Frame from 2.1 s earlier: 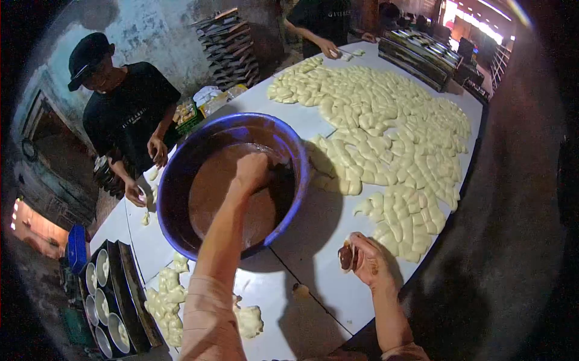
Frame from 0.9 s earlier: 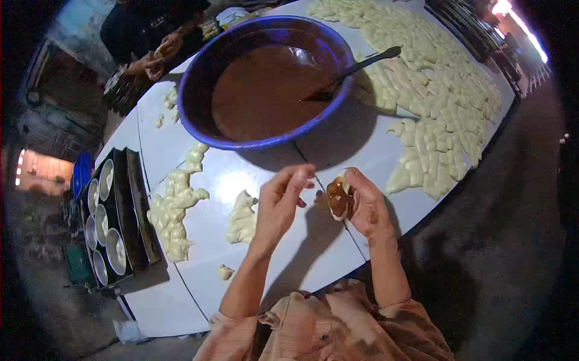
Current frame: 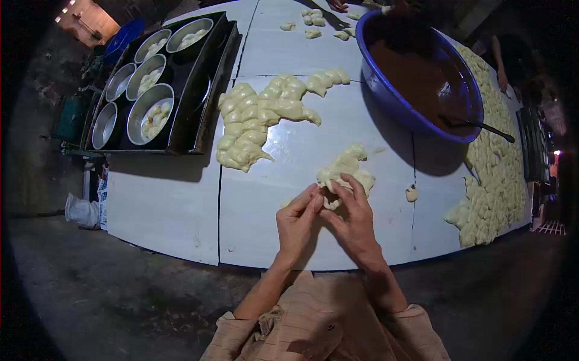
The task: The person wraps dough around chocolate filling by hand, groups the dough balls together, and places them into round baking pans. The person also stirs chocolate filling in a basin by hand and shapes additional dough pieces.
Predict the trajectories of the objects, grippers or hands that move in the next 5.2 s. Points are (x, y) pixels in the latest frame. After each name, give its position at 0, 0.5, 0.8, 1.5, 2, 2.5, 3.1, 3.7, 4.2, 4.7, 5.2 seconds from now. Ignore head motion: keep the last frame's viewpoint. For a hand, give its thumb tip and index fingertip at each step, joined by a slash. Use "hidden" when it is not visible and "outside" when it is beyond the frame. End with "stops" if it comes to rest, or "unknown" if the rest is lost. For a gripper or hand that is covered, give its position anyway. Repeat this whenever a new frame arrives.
chocolate-filled dough piece: (329, 198) (324, 200) (330, 204) (332, 226) (347, 227) stops
chocolate-filled dough piece: hidden hidden hidden hidden hidden (375, 187) (389, 192) (398, 194) (416, 186) (444, 174) (428, 105)
left hand: (319, 199)/(317, 188) (322, 189)/(323, 185) (323, 203)/(326, 194) (327, 211)/(327, 212) (342, 221)/(339, 203) (356, 183)/(367, 162) (370, 194)/(382, 161) (376, 195)/(378, 191) (411, 186)/(401, 177) (451, 190)/(433, 135) (384, 164)/(378, 147)
right hand: (323, 211)/(333, 183) (331, 204)/(326, 195) (335, 204)/(336, 196) (335, 234)/(337, 221) (376, 184)/(381, 173) (371, 178)/(371, 178) (386, 199)/(388, 185) (390, 197)/(391, 195) (415, 184)/(411, 173) (444, 170)/(440, 161) (426, 109)/(423, 107)

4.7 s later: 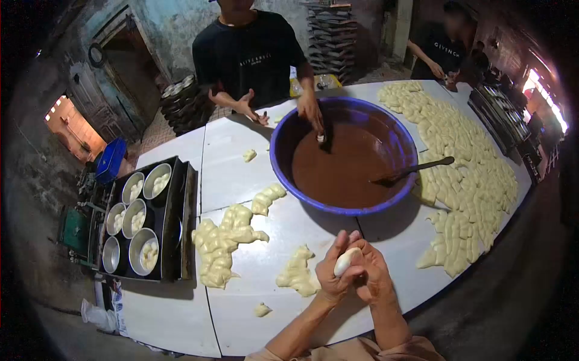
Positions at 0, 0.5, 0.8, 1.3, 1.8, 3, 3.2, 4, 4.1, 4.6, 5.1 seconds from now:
chocolate-filled dough piece: (346, 262) (345, 190) (344, 196) (330, 206) (303, 243) (285, 279) (286, 291) (303, 316) stops
left hand: (360, 271)/(336, 230) (312, 262)/(309, 248) (317, 269)/(316, 257) (324, 242)/(326, 230) (287, 246)/(295, 242) (288, 275)/(291, 269) (280, 281)/(290, 282) (306, 327)/(297, 306) (303, 313)/(292, 292) (311, 290)/(304, 267) (311, 290)/(308, 271)
right hand: (350, 256)/(348, 248) (346, 194)/(345, 192) (344, 198)/(345, 197) (324, 186)/(323, 189) (313, 238)/(310, 228) (291, 270)/(293, 263) (287, 296)/(288, 282) (319, 289)/(323, 277) (315, 290)/(318, 278) (315, 288)/(320, 281) (313, 287)/(315, 280)

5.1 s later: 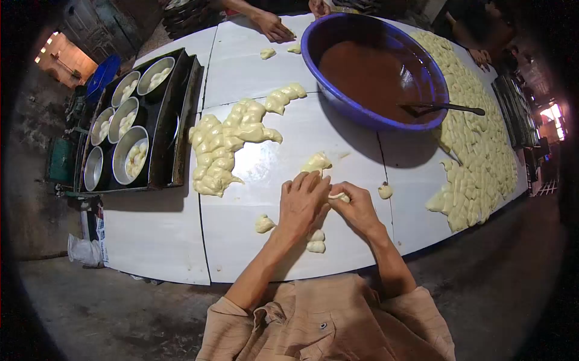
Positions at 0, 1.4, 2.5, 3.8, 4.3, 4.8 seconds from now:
chocolate-filled dough piece: (338, 196) (361, 165) (347, 155) (326, 211) (322, 236) (329, 240)
left hand: (326, 205)/(329, 180) (386, 183)/(352, 136) (328, 157)/(330, 154) (323, 205)/(324, 207) (315, 247)/(311, 229) (313, 175)/(306, 156)
right hand: (330, 201)/(333, 193) (377, 147)/(374, 147) (354, 163)/(354, 145) (327, 215)/(333, 202) (330, 241)/(336, 239) (319, 163)/(325, 159)

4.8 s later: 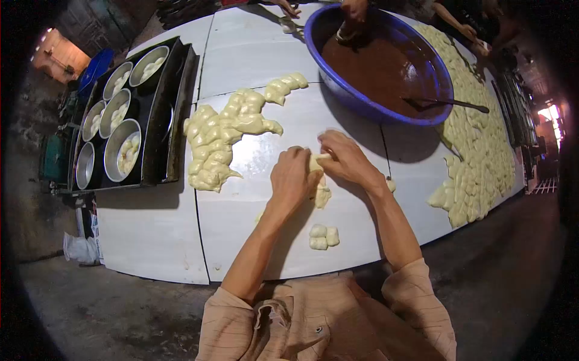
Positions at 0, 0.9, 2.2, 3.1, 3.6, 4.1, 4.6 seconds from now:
chocolate-filled dough piece: (318, 162) (339, 170) (396, 94) (332, 164) (307, 184) (311, 201) (317, 212)
left hand: (317, 169)/(309, 150) (317, 172)/(322, 161) (374, 154)/(357, 130) (312, 161)/(319, 160) (302, 184)/(299, 172) (303, 204)/(302, 192) (312, 212)/(314, 208)
right hand: (323, 157)/(328, 152) (343, 172)/(340, 167) (404, 77)/(399, 79) (343, 161)/(336, 150) (306, 185)/(303, 182) (308, 207)/(311, 192) (319, 218)/(320, 211)

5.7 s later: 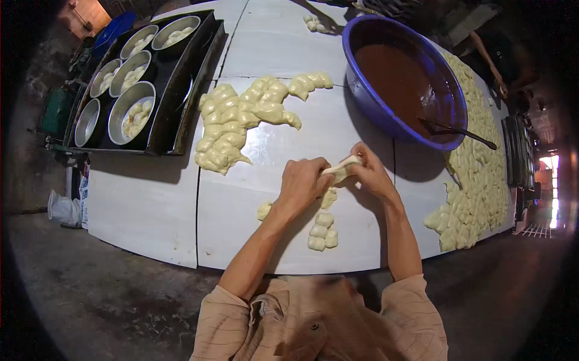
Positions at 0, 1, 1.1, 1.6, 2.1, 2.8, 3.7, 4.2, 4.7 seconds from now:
chocolate-filled dough piece: (343, 168) (403, 168) (391, 157) (384, 165) (409, 106) (385, 156) (333, 190) (323, 213) (306, 221)
left hand: (332, 177)/(326, 171) (333, 174)/(331, 145) (342, 184)/(331, 138) (385, 161)/(374, 128) (380, 159)/(367, 137) (377, 151)/(384, 154) (333, 196)/(332, 187) (324, 214)/(321, 208) (300, 226)/(297, 213)
right hand: (349, 167)/(348, 162) (414, 173)/(409, 156) (400, 165)/(395, 147) (383, 170)/(393, 161) (414, 95)/(410, 97) (405, 136)/(400, 135) (334, 212)/(335, 197) (324, 206)/(329, 204) (316, 225)/(313, 213)

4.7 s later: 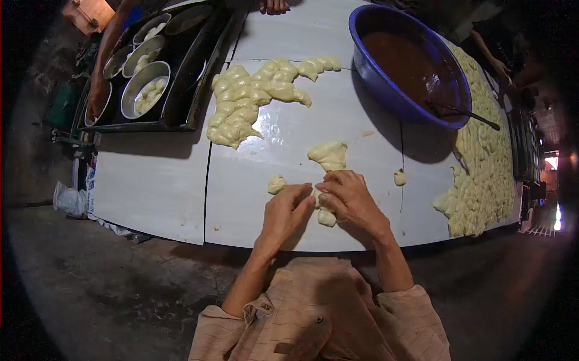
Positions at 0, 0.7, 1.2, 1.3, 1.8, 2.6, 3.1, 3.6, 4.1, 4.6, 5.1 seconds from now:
chocolate-filled dough piece: hidden (346, 151) (356, 148) (357, 149) (352, 160) (398, 153) (381, 143) (412, 112) (402, 91) (406, 113) (350, 140)
left hand: (311, 197)/(308, 185) (337, 159)/(332, 149) (344, 155)/(340, 151) (341, 154)/(338, 152) (342, 166)/(340, 147) (341, 156)/(343, 145) (374, 140)/(369, 135) (430, 127)/(401, 77) (369, 122)/(363, 116) (392, 112)/(400, 114) (332, 135)/(334, 134)
right hand: (327, 195)/(324, 183) (354, 146)/(352, 143) (359, 152)/(357, 150) (367, 151)/(363, 147) (359, 169)/(361, 158) (394, 157)/(392, 153) (381, 140)/(379, 136) (426, 103)/(419, 102) (399, 89)/(398, 92) (417, 92)/(412, 95) (347, 154)/(360, 124)

